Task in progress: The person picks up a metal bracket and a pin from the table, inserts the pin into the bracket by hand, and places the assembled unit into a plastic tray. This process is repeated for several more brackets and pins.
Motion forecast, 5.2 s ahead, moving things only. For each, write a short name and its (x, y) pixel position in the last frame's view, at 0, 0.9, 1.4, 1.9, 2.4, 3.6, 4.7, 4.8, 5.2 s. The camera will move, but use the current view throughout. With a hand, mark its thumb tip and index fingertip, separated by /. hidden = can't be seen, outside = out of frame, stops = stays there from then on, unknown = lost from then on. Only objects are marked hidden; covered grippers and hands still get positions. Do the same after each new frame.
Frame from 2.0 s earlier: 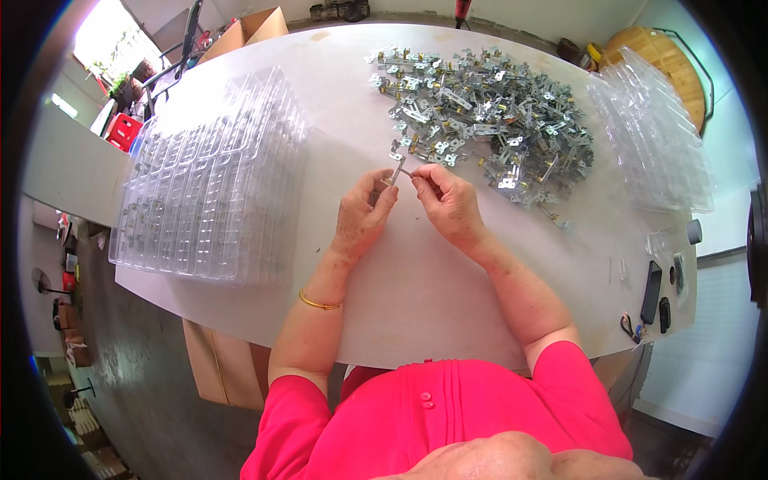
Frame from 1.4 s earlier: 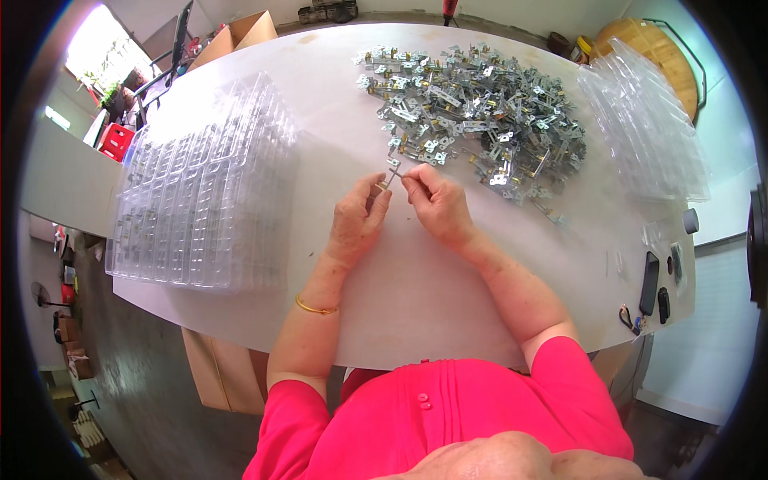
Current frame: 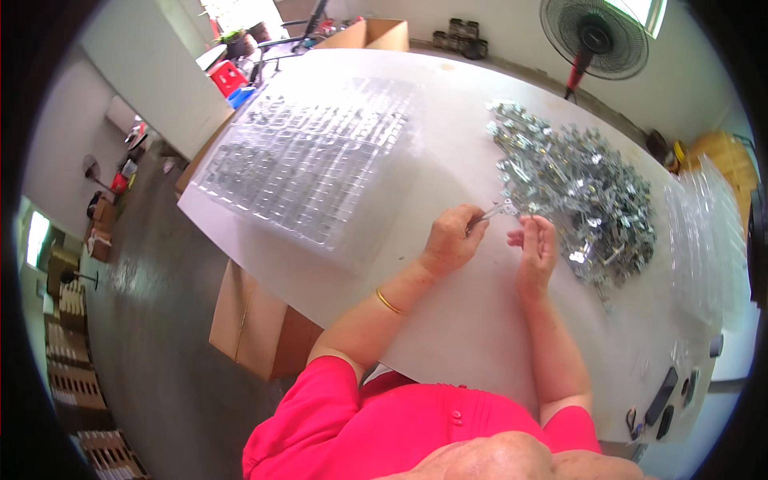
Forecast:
metal bracket with brass fittings: (490, 214) (272, 88) (281, 98) (285, 103) (285, 104) hidden hidden hidden hidden
thin dark metal pin: (534, 222) (504, 222) (503, 226) (502, 227) (502, 228) (502, 228) (473, 229) (464, 259) (458, 310)
left hand: (484, 225)/(481, 216) (270, 95)/(264, 101) (276, 103)/(271, 106) (279, 108)/(274, 109) (276, 110)/(271, 109) (252, 104)/(242, 114) (484, 248)/(492, 239) (501, 245)/(507, 236) (554, 256)/(553, 251)
right hand: (530, 222)/(527, 217) (506, 227)/(503, 230) (504, 230)/(502, 233) (504, 232)/(501, 232) (504, 232)/(501, 233) (504, 232)/(501, 233) (477, 241)/(477, 239) (470, 269)/(470, 266) (468, 318)/(467, 315)

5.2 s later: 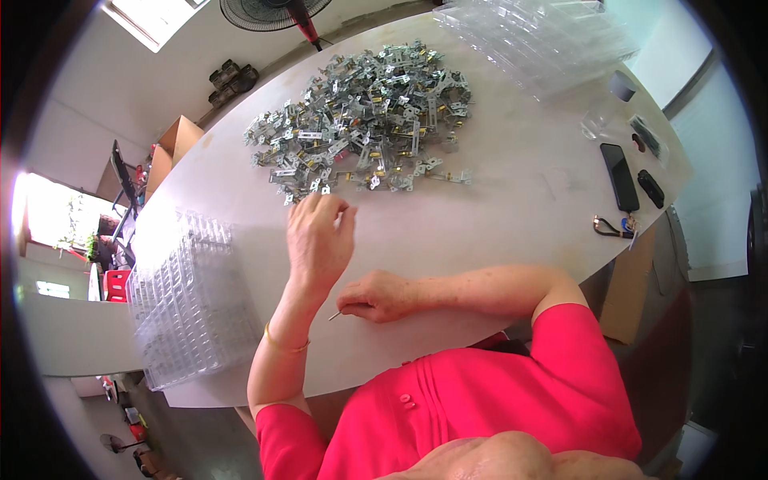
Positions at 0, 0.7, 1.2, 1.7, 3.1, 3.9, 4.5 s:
thin dark metal pin: (336, 314) (336, 319) (337, 320) (341, 321) (347, 200) (344, 218) (344, 227)
metal bracket with brass fittings: hidden hidden hidden (344, 234) (327, 219) (332, 225) (342, 231)
left hand: (350, 210)/(343, 209) (381, 191)/(370, 192) (371, 181)/(367, 190) (330, 246)/(331, 266) (325, 220)/(331, 222) (324, 223)/(334, 228) (345, 234)/(344, 234)
right hand: (349, 312)/(348, 310) (350, 316)/(347, 313) (351, 316)/(348, 313) (355, 315)/(351, 313) (353, 208)/(352, 208) (353, 226)/(353, 225) (352, 231)/(353, 228)

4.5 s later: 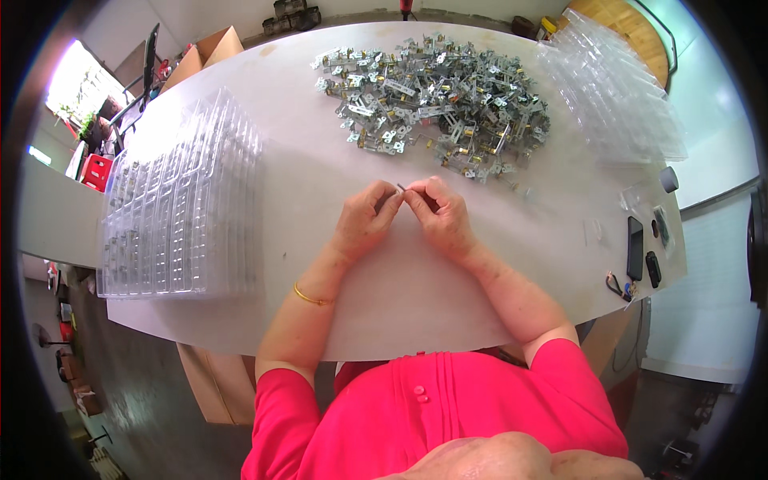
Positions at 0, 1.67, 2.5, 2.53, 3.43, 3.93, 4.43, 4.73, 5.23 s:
thin dark metal pin: (402, 188) (399, 186) (415, 175) (418, 174) (401, 183) (401, 184) (401, 187) (422, 168) (403, 179)
metal bracket with brass fittings: (395, 192) (400, 202) (385, 193) (386, 191) (389, 181) (390, 185) (393, 191) (391, 183) (384, 180)
left hand: (398, 196)/(394, 196) (396, 199)/(395, 203) (372, 174)/(396, 184) (368, 170)/(397, 178) (383, 182)/(393, 194) (385, 186)/(388, 193) (395, 197)/(390, 198) (389, 189)/(394, 201) (377, 183)/(390, 196)
right hand: (410, 196)/(410, 193) (411, 192)/(401, 193) (416, 190)/(412, 187) (419, 186)/(414, 184) (408, 194)/(408, 195) (408, 194)/(411, 188) (409, 192)/(410, 188) (422, 179)/(421, 181) (409, 189)/(410, 191)

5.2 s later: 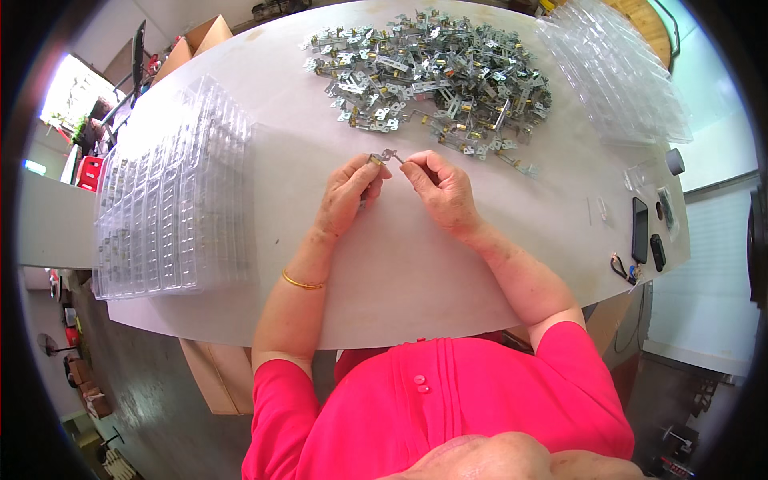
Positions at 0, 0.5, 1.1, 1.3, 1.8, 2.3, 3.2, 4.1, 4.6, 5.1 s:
thin dark metal pin: (398, 158) (398, 162) (395, 163) (409, 153) (413, 147) (402, 158) (393, 166) (408, 157) (409, 154) (427, 142)
metal bracket with brass fittings: (378, 160) (382, 166) (392, 178) (404, 179) (392, 170) (384, 160) (396, 160) (389, 164) (381, 163) (389, 157)
left hand: (371, 163)/(385, 176) (376, 166)/(385, 180) (390, 183)/(387, 183) (399, 185)/(393, 185) (388, 177)/(387, 168) (388, 169)/(382, 158) (394, 175)/(386, 160) (376, 169)/(371, 176) (382, 172)/(371, 172) (385, 166)/(377, 167)
right hand: (405, 168)/(405, 170) (406, 168)/(407, 171) (405, 168)/(398, 169) (409, 162)/(404, 159) (418, 155)/(411, 154) (410, 165)/(408, 156) (406, 173)/(405, 166) (415, 164)/(415, 164) (416, 160)/(416, 158) (431, 148)/(428, 152)

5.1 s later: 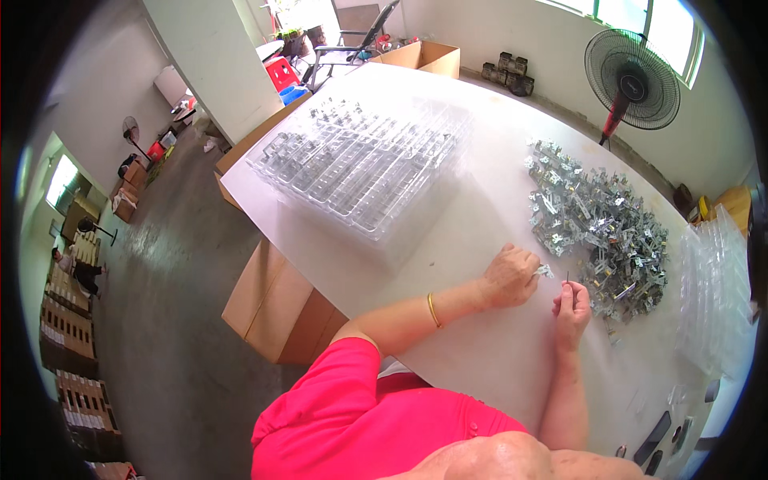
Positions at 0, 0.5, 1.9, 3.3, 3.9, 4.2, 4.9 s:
thin dark metal pin: (568, 278) (568, 280) (568, 288) (543, 284) stops
metal bracket with brass fittings: (541, 271) (476, 186) (366, 110) hidden hidden hidden hidden
left hand: (534, 275)/(530, 272) (461, 203)/(461, 194) (360, 112)/(358, 111) (503, 271)/(505, 266) (525, 235)/(542, 231) (520, 238)/(539, 234) (528, 222)/(524, 219)
right hand: (567, 285)/(563, 286) (567, 284)/(562, 285) (567, 293)/(564, 293) (544, 292)/(544, 291) stops

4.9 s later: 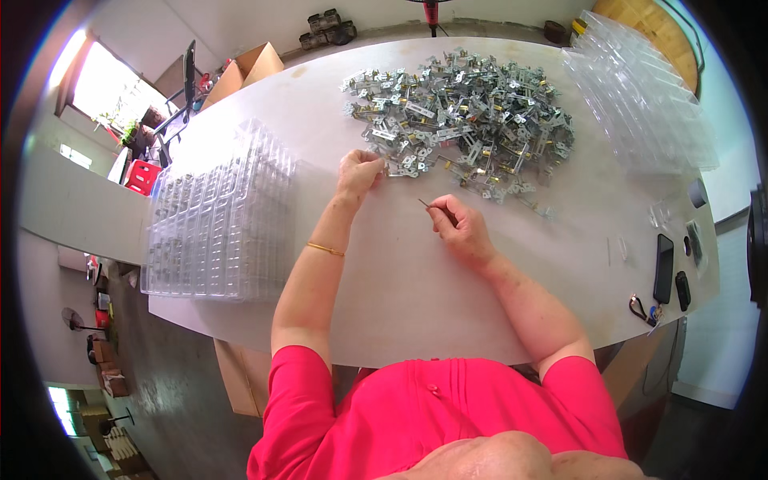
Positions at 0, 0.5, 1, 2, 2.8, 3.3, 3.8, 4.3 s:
thin dark metal pin: (425, 204) (424, 202) (438, 191) (445, 187) (453, 181) (452, 180) (447, 189) (459, 180)
tangled metal brackets with brass fittings: (397, 157) (388, 169) (388, 195) (378, 195) (369, 172) (353, 159) (397, 143) (421, 225)
left hand: (380, 160)/(376, 159) (376, 181)/(367, 180) (380, 213)/(367, 209) (354, 211)/(338, 210) (340, 176)/(316, 175) (317, 144)/(291, 145) (383, 130)/(361, 131) (403, 219)/(387, 218)
right hand: (431, 213)/(431, 212) (430, 211)/(430, 210) (441, 199)/(439, 200) (447, 196)/(444, 196) (455, 192)/(451, 190) (453, 191)/(450, 191) (449, 200)/(445, 197) (459, 191)/(457, 189)

